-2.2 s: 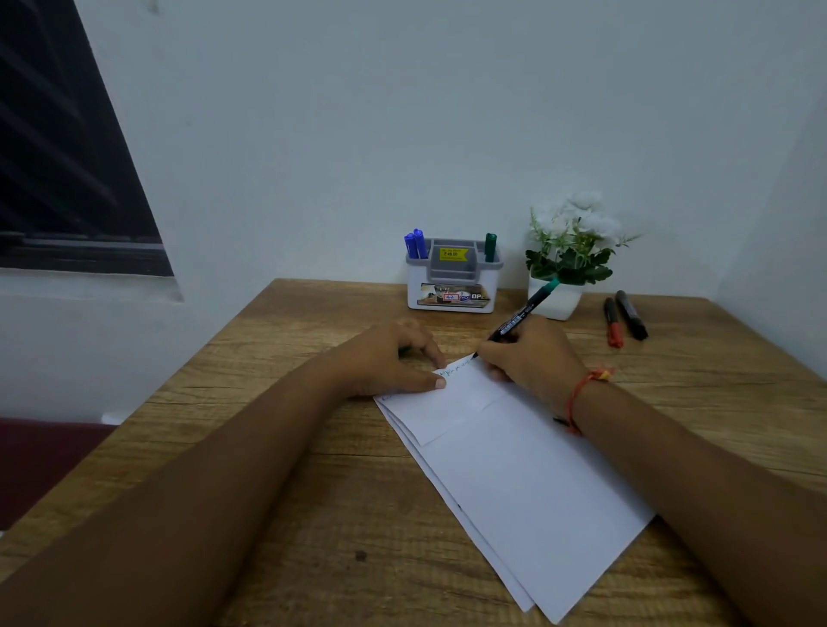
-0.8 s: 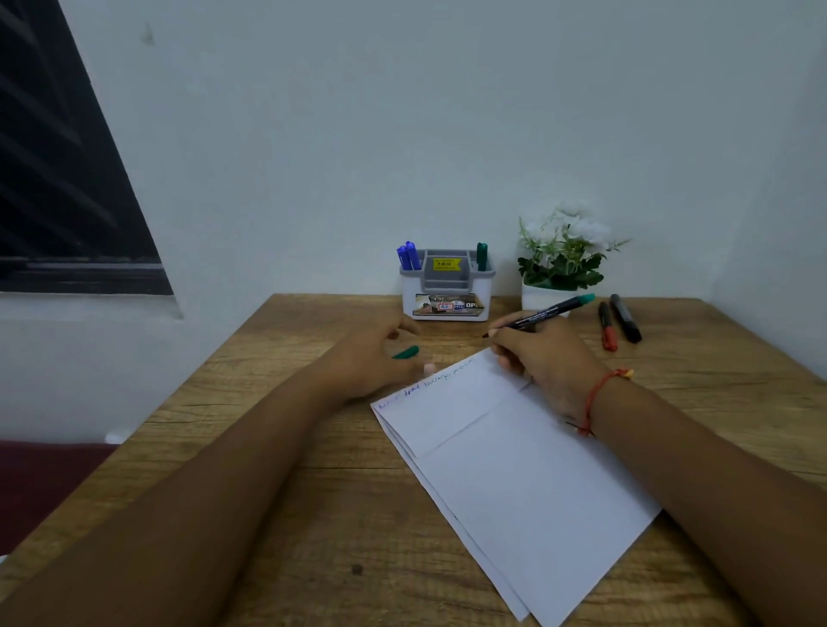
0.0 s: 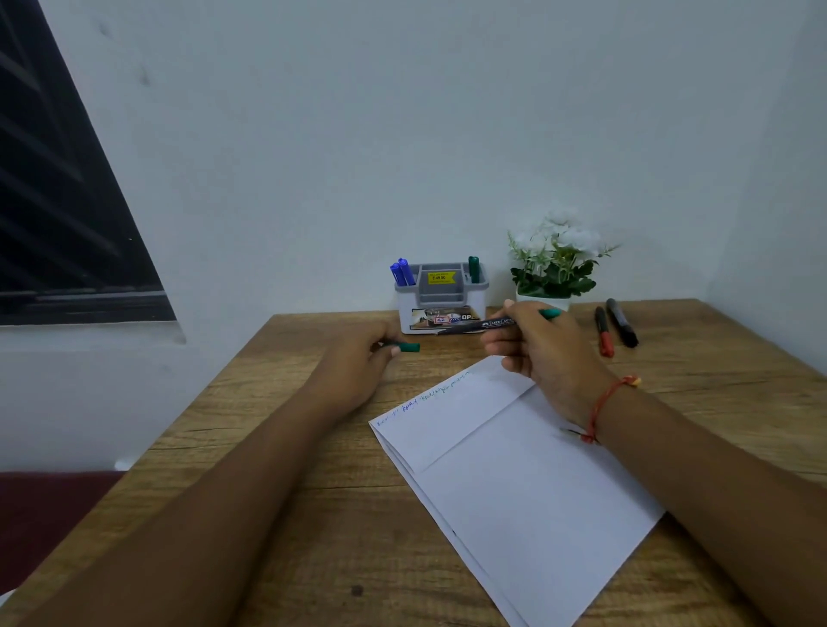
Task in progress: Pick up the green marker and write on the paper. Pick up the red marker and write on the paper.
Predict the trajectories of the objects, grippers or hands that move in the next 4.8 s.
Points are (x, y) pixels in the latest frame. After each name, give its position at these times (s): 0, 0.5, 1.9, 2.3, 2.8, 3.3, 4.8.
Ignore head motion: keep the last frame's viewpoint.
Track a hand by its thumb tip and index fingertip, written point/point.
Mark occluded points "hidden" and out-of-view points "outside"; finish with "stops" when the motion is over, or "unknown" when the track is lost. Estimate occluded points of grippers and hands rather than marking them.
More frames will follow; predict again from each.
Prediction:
green marker with black barrel: (499, 323) (488, 325) (453, 320) (393, 261) (409, 254) (413, 271) (405, 276)
green marker cap: (406, 346) (417, 339) (412, 320) (361, 251) (396, 233) (414, 260) hidden
red marker with black barrel: (603, 331) (603, 331) (603, 331) (603, 331) (603, 331) (603, 331) (545, 338)
red marker cap: (606, 345) (606, 345) (606, 345) (606, 345) (606, 345) (606, 345) (530, 341)
left hand: (395, 344)/(407, 339) (405, 339)/(417, 333) (418, 327)/(417, 311) (368, 256)/(350, 233) (394, 237)/(395, 228) (405, 246)/(407, 240) (431, 354)/(433, 356)
right hand: (507, 304)/(492, 318) (502, 297)/(491, 316) (505, 284)/(479, 310) (505, 302)/(502, 323) (491, 317)/(501, 334) (486, 322)/(500, 342) (544, 340)/(530, 341)

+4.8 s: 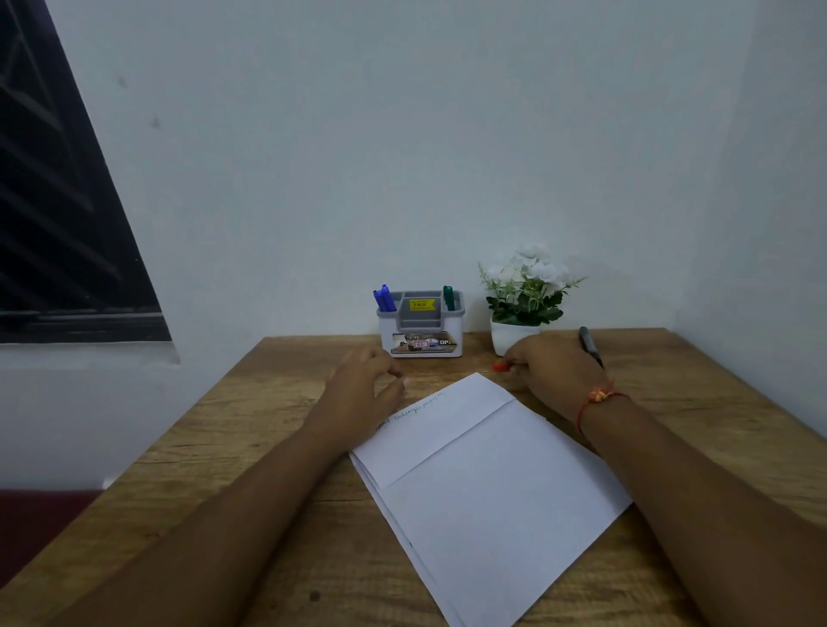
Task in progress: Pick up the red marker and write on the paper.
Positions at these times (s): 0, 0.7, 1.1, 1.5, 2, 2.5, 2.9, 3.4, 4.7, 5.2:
red marker with black barrel: (517, 363) (443, 366) (457, 372) (473, 378) (469, 365) (479, 350) (489, 361) stops
red marker cap: (501, 366) (423, 366) (404, 370) (393, 390) (394, 394) hidden hidden hidden hidden hidden
left hand: (405, 377)/(407, 378) (426, 369)/(430, 352) (401, 368)/(404, 361) (393, 394)/(388, 390) (427, 405)/(424, 394) (430, 422)/(432, 405) stops
right hand: (514, 365)/(502, 365) (434, 367)/(439, 368) (444, 367)/(444, 366) (465, 375)/(462, 366) (473, 361)/(449, 363) (452, 355)/(451, 380) (462, 384)/(463, 398) stops

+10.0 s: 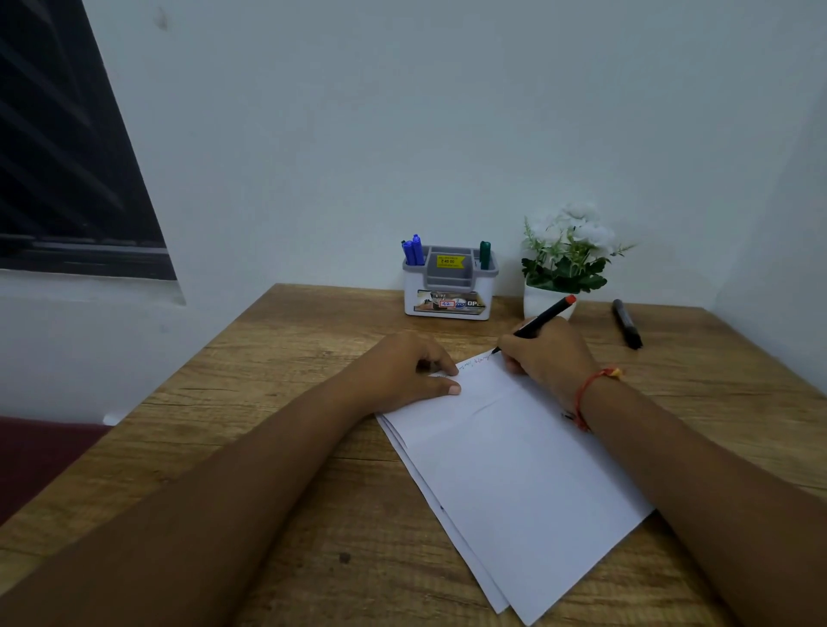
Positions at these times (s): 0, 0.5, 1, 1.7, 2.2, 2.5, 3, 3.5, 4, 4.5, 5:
red marker with black barrel: (536, 323) (537, 319) (538, 314) (520, 302) (504, 313) (501, 314) (496, 316) (484, 306) (490, 308) (520, 191) (486, 239)
red marker cap: hidden hidden (420, 351) (423, 324) (435, 328) (437, 329) (449, 324) (441, 304) (477, 273) (533, 161) (489, 220)
left hand: (457, 387)/(459, 369) (457, 385)/(459, 369) (428, 339)/(413, 324) (422, 331)/(424, 314) (433, 335)/(434, 322) (437, 340)/(436, 326) (440, 333)/(439, 324) (444, 313)/(441, 300) (433, 305)/(410, 270) (421, 314)/(400, 276) (424, 315)/(404, 277)
right hand: (509, 344)/(512, 363) (509, 337)/(512, 351) (502, 315)/(501, 315) (518, 277)/(510, 300) (505, 286)/(496, 307) (497, 296)/(491, 309) (487, 305)/(475, 314) (496, 291)/(485, 299) (483, 310)/(486, 306) (513, 191)/(546, 140) (489, 217)/(495, 223)

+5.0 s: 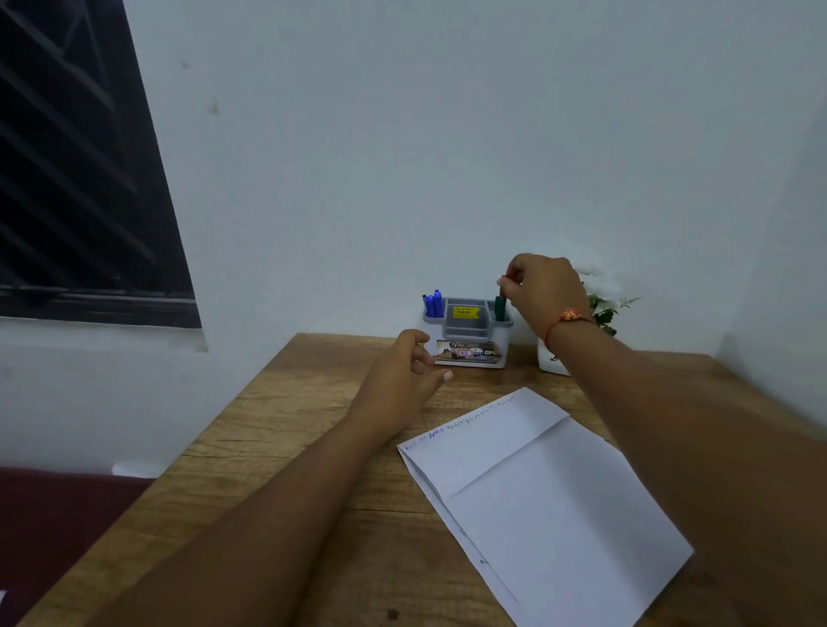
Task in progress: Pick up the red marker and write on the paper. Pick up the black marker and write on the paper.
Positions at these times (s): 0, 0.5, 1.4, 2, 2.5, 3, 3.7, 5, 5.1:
red marker with black barrel: (503, 295) (508, 317) stops
red marker cap: (505, 278) (509, 315) stops
thick black marker with grey barrel: hidden hidden (647, 371) (636, 362) (611, 330) (524, 386) (519, 393) (542, 381) (542, 382)
black marker cap: hidden hidden hidden (611, 362) (600, 324) (505, 382) (492, 389) (432, 386) (434, 391)
left hand: (450, 367)/(429, 332) (454, 374)/(436, 338) (463, 389)/(455, 365) (465, 390)/(454, 371) (465, 383)/(460, 370) (496, 381)/(499, 375) (490, 389)/(487, 386) (429, 397)/(429, 382) (432, 401)/(427, 386)
right hand: (505, 276)/(510, 280) (531, 269)/(533, 269) (620, 385)/(644, 369) (632, 364)/(635, 364) (584, 326)/(578, 326) (503, 387)/(507, 389) (490, 394)/(493, 380) (518, 379)/(518, 372) (527, 378)/(521, 366)

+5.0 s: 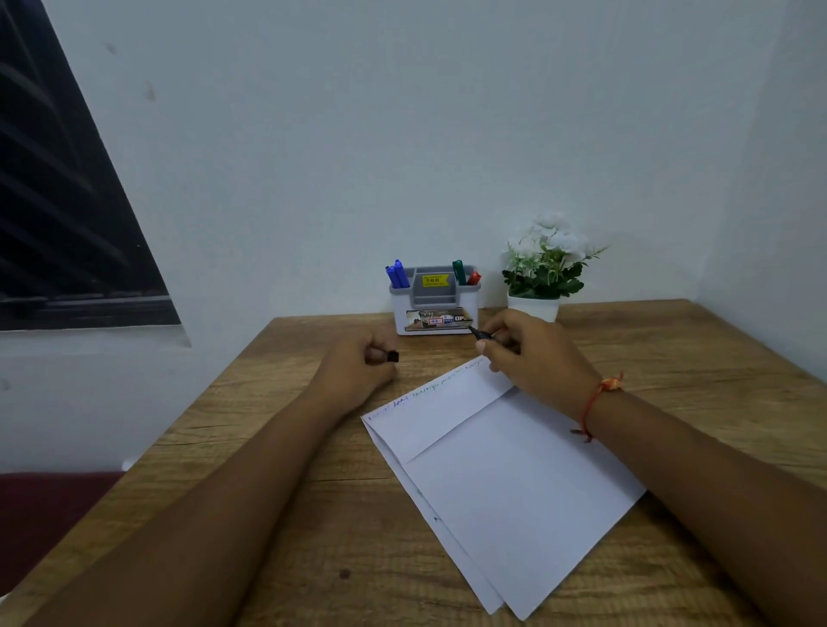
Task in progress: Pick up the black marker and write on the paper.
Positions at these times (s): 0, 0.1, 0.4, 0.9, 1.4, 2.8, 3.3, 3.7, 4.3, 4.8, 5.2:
thick black marker with grey barrel: (494, 340) (493, 341) (503, 355) (521, 314) (526, 332) (530, 334) (532, 333) (532, 333) (535, 330) (544, 322) (511, 327)
left hand: (396, 368)/(395, 353) (399, 371)/(394, 357) (404, 375)/(392, 355) (450, 385)/(443, 367) (450, 401)/(448, 382) (450, 402)/(449, 383) (449, 400)/(449, 381) (449, 402)/(449, 383) (450, 404)/(449, 384) (451, 404)/(449, 384) (437, 375)/(436, 364)
right hand: (481, 341)/(480, 335) (489, 339)/(483, 328) (506, 337)/(482, 327) (495, 320)/(493, 344) (493, 343)/(504, 357) (503, 347)/(509, 366) (504, 347)/(509, 363) (505, 351)/(512, 367) (510, 346)/(515, 363) (517, 337)/(524, 349) (471, 335)/(476, 353)

